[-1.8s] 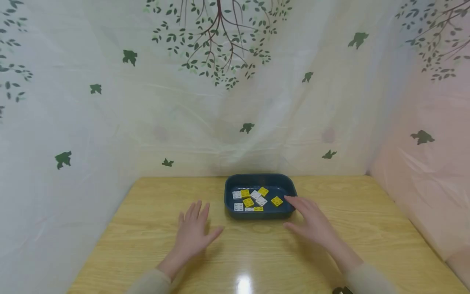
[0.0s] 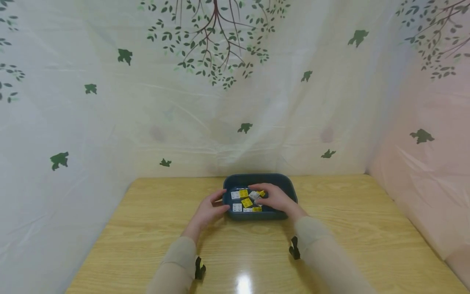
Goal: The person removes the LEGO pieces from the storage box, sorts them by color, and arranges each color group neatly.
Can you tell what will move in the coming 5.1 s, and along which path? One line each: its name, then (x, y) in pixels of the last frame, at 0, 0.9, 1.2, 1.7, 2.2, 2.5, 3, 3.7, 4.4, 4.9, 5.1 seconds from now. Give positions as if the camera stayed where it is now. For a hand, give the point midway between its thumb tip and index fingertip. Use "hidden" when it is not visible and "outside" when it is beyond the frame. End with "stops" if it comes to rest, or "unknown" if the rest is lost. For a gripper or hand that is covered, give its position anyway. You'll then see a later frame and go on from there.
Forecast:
yellow LEGO piece: (247, 203) (246, 202) (246, 201) (247, 201) (248, 200) (251, 202) (247, 214) (236, 225) (231, 233) (230, 237) (230, 238)
right hand: (252, 194) (248, 199) (248, 199) (249, 201) (250, 198) (252, 201) (248, 214) (237, 224) (233, 232) (231, 237) (232, 238)

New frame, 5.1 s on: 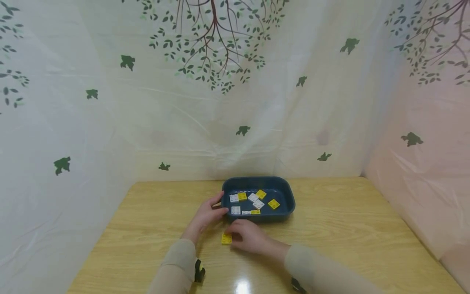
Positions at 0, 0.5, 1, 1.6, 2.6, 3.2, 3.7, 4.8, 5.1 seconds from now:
right hand: (228, 239) (239, 216) (251, 200) (253, 207) (255, 212) (254, 211) (252, 207) stops

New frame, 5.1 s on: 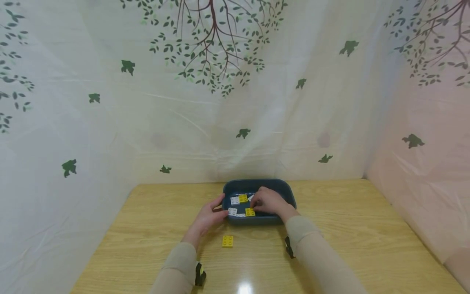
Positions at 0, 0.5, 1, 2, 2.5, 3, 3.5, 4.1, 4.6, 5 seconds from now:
yellow LEGO piece: (250, 212) (250, 213) (253, 216) (262, 212) (263, 224) (260, 237) (255, 247) (251, 250) (250, 250) (246, 250)
right hand: (254, 209) (252, 212) (254, 216) (264, 213) (264, 224) (261, 237) (256, 247) (252, 250) (251, 250) (247, 250)

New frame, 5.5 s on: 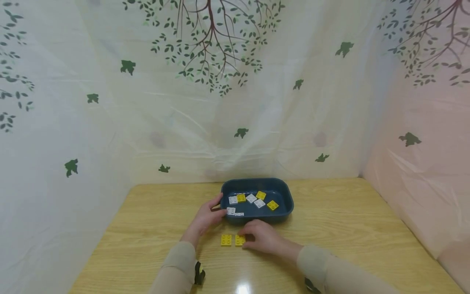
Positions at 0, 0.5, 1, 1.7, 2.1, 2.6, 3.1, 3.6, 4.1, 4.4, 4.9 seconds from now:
right hand: (241, 241) (243, 240) (254, 232) (259, 205) (252, 199) (245, 196) (241, 197) (241, 200) (242, 203) (242, 205) (243, 201)

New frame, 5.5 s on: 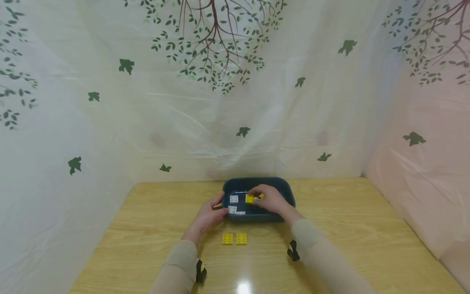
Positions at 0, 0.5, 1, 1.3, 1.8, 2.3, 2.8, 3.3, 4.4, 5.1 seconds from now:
yellow LEGO piece: (250, 198) (256, 198) (261, 201) (263, 205) (262, 216) (262, 226) (261, 232) (258, 233) (260, 226) (270, 232)
right hand: (251, 198) (258, 199) (263, 202) (265, 207) (265, 217) (263, 227) (262, 232) (258, 233) (259, 228) (266, 230)

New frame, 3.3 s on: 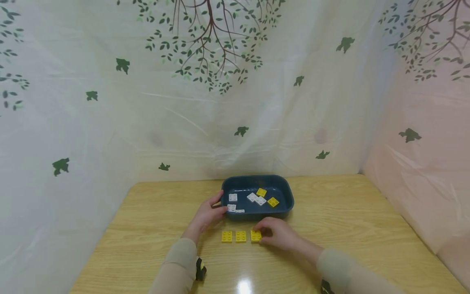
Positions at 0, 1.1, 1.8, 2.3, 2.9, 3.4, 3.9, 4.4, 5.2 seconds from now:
yellow LEGO piece: (256, 236) (258, 228) (269, 235) stops
yellow LEGO piece: (261, 193) (261, 193) (261, 193) (261, 193) (261, 193) (261, 196) (255, 200) (255, 193) (255, 193)
right hand: (257, 235) (257, 229) (265, 232) (266, 198) (263, 194) (262, 198) (255, 199) (263, 204) (263, 199)

